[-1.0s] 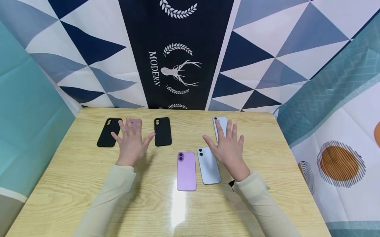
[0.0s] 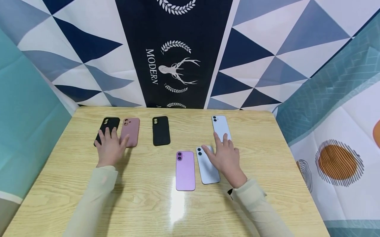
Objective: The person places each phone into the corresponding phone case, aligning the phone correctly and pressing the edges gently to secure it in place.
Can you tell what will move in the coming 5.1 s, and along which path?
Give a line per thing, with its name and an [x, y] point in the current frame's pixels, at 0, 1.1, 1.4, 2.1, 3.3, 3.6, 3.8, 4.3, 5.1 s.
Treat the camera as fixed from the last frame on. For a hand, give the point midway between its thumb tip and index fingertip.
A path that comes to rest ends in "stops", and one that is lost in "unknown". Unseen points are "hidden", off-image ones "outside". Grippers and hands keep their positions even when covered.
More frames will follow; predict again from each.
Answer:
left hand: [127, 130] [117, 132] [115, 133] [114, 134] [112, 135] [112, 136] [111, 137] [107, 136] [105, 139]
right hand: [216, 140] [217, 140] [217, 140] [215, 155] [211, 160] [212, 160] stops

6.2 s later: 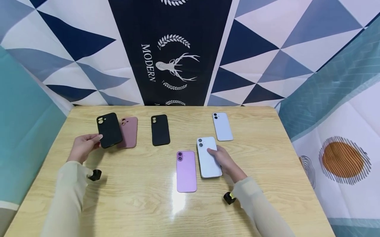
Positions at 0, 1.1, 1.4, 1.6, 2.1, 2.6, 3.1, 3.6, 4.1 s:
black phone case: [110, 130] [127, 127] [134, 127] [138, 128] [145, 130] [152, 131] [159, 132] [166, 133] [169, 134]
light blue phone: [209, 157] [209, 152] [208, 149] [208, 148] [205, 146] [202, 143] [199, 141] [197, 140] [196, 139]
left hand: [109, 135] [123, 132] [129, 132] [134, 133] [141, 134] [148, 135] [156, 136] [162, 136] [166, 137]
right hand: [215, 148] [213, 142] [214, 141] [213, 140] [211, 138] [208, 136] [205, 133] [203, 132] [202, 131]

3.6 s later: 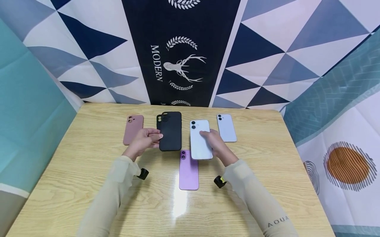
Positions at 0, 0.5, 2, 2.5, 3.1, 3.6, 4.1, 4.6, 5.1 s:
black phone case: [171, 131] [174, 133] [182, 135] [185, 137] [191, 137] stops
left hand: [167, 134] [171, 135] [179, 138] [182, 140] [188, 141] [193, 142] stops

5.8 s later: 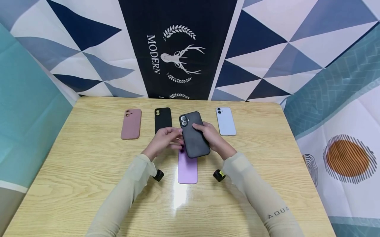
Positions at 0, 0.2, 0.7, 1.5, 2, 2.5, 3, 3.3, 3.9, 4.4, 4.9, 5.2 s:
black phone case: [195, 134] [195, 137] [193, 141] [194, 144] [187, 134] [179, 122] [179, 121] [178, 119] [178, 120] stops
light blue phone: [195, 134] [195, 137] [193, 141] [194, 144] [187, 134] [179, 122] [179, 121] [178, 119] [178, 120] stops
left hand: [189, 132] [186, 126] [185, 127] [186, 131] [177, 126] [167, 119] [166, 118] [165, 117] [165, 117] [166, 119] [167, 117] [166, 114]
right hand: [199, 126] [198, 127] [194, 133] [193, 136] [201, 126] [202, 134] [203, 135] [203, 132] [204, 131] [196, 133] [196, 130] [196, 126]

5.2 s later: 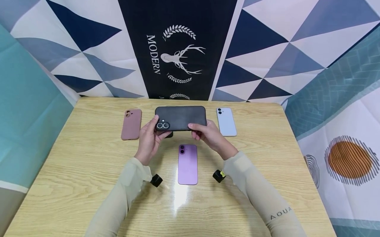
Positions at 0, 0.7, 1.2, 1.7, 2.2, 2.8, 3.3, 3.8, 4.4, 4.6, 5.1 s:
black phone case: [180, 118] [181, 116] [177, 115] [172, 115] [175, 123] [177, 136] [180, 140] [181, 137] [187, 126] [187, 125] [189, 122]
light blue phone: [180, 118] [181, 116] [177, 115] [172, 115] [175, 123] [177, 136] [180, 140] [181, 137] [187, 126] [187, 125] [189, 122]
left hand: [166, 114] [180, 122] [178, 121] [171, 120] [171, 122] [179, 128] [184, 131] [182, 129] [180, 128] [181, 131] [183, 131]
right hand: [196, 127] [196, 125] [192, 125] [195, 122] [195, 118] [198, 119] [198, 123] [200, 122] [209, 117] [211, 117] [214, 117]

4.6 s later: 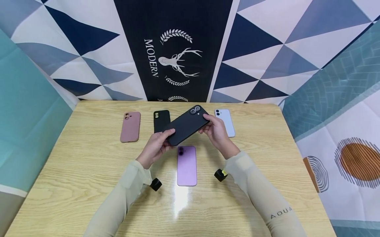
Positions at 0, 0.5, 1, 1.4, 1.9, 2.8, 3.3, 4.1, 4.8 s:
left hand: [181, 132] [182, 132] [179, 128] [177, 127] [175, 125] [174, 126] [174, 126] [177, 126] [179, 127]
right hand: [209, 117] [211, 118] [212, 120] [213, 125] [213, 128] [214, 129] [214, 129] [210, 130] [204, 134]

